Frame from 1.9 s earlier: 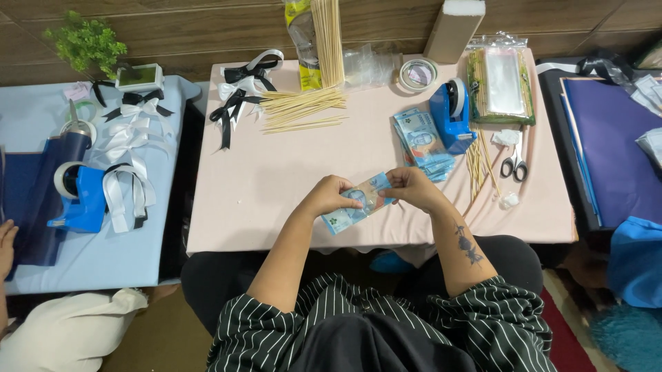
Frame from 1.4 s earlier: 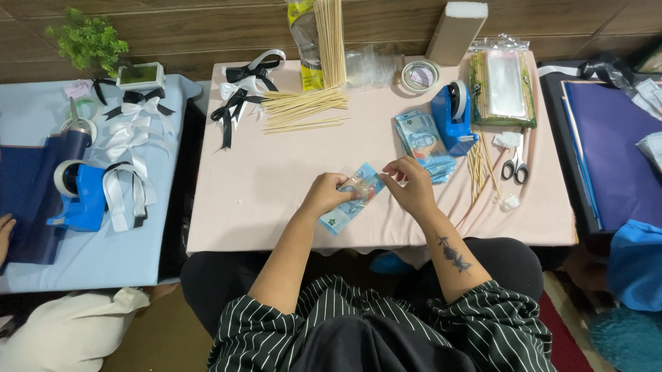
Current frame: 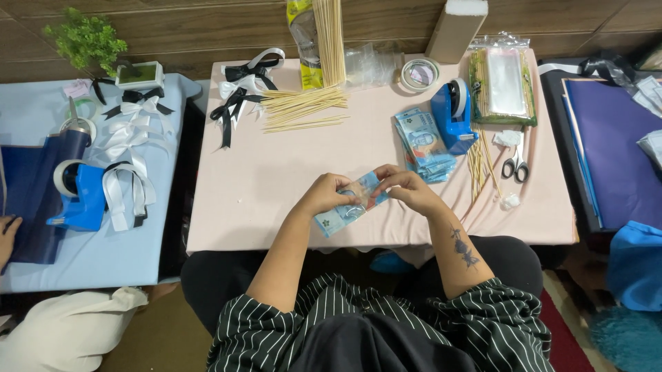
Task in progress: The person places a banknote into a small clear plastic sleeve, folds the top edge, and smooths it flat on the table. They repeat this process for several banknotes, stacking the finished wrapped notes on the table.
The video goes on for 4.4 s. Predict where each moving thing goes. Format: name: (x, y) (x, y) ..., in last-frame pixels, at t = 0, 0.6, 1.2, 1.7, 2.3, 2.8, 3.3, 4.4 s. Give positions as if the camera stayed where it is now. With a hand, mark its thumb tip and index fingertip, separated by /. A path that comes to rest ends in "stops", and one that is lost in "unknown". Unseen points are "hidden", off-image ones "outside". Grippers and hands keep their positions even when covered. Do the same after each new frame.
blue banknote in clear sleeve: (350, 205) (352, 210) (355, 171) (349, 173) (345, 171) (348, 172) (352, 175) (348, 180)
left hand: (357, 202)/(353, 197) (367, 210)/(361, 190) (369, 183)/(358, 182) (368, 180)/(359, 184) (373, 181)/(361, 183) (375, 183)/(362, 180) (365, 180)/(356, 179) (321, 182)/(318, 179)
right hand: (385, 194)/(371, 195) (368, 203)/(363, 184) (373, 177)/(380, 165) (373, 183)/(381, 180) (379, 184)/(383, 171) (378, 184)/(381, 179) (380, 190)/(388, 183) (381, 193)/(384, 186)

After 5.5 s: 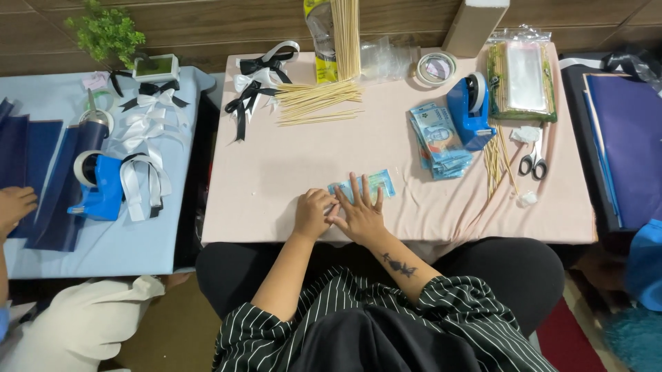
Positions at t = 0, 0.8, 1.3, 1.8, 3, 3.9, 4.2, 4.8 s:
blue banknote in clear sleeve: (362, 187) (361, 186) (361, 186) (360, 186) (359, 187) (358, 187) (357, 188) (369, 204)
left hand: (336, 208)/(335, 205) (373, 189)/(375, 182) (379, 195)/(377, 175) (376, 196)/(377, 174) (379, 196)/(380, 175) (377, 197)/(379, 174) (375, 198)/(373, 170) (349, 199)/(355, 196)
right hand: (325, 218)/(335, 188) (370, 203)/(382, 179) (387, 193)/(416, 170) (374, 200)/(392, 172) (371, 209)/(381, 177) (376, 219)/(386, 198) (381, 210)/(386, 202) (384, 220)/(386, 220)

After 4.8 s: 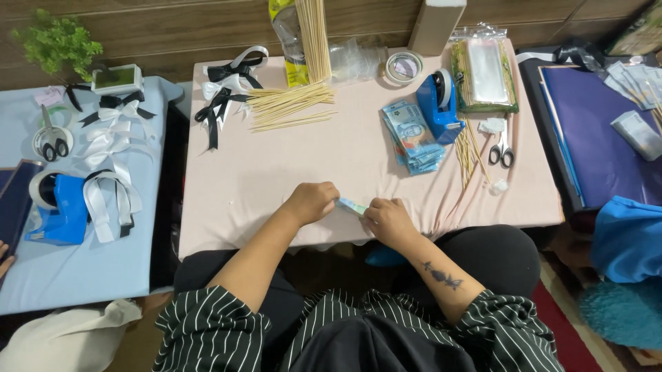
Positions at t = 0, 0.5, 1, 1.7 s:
blue banknote in clear sleeve: (351, 206) (428, 142) (414, 141) (404, 137)
left hand: (330, 202)/(336, 199) (332, 177)/(331, 151) (338, 182)/(342, 159) (337, 180)/(340, 162)
right hand: (367, 221)/(368, 220) (427, 145)/(430, 141) (411, 152)/(438, 159) (405, 158)/(426, 153)

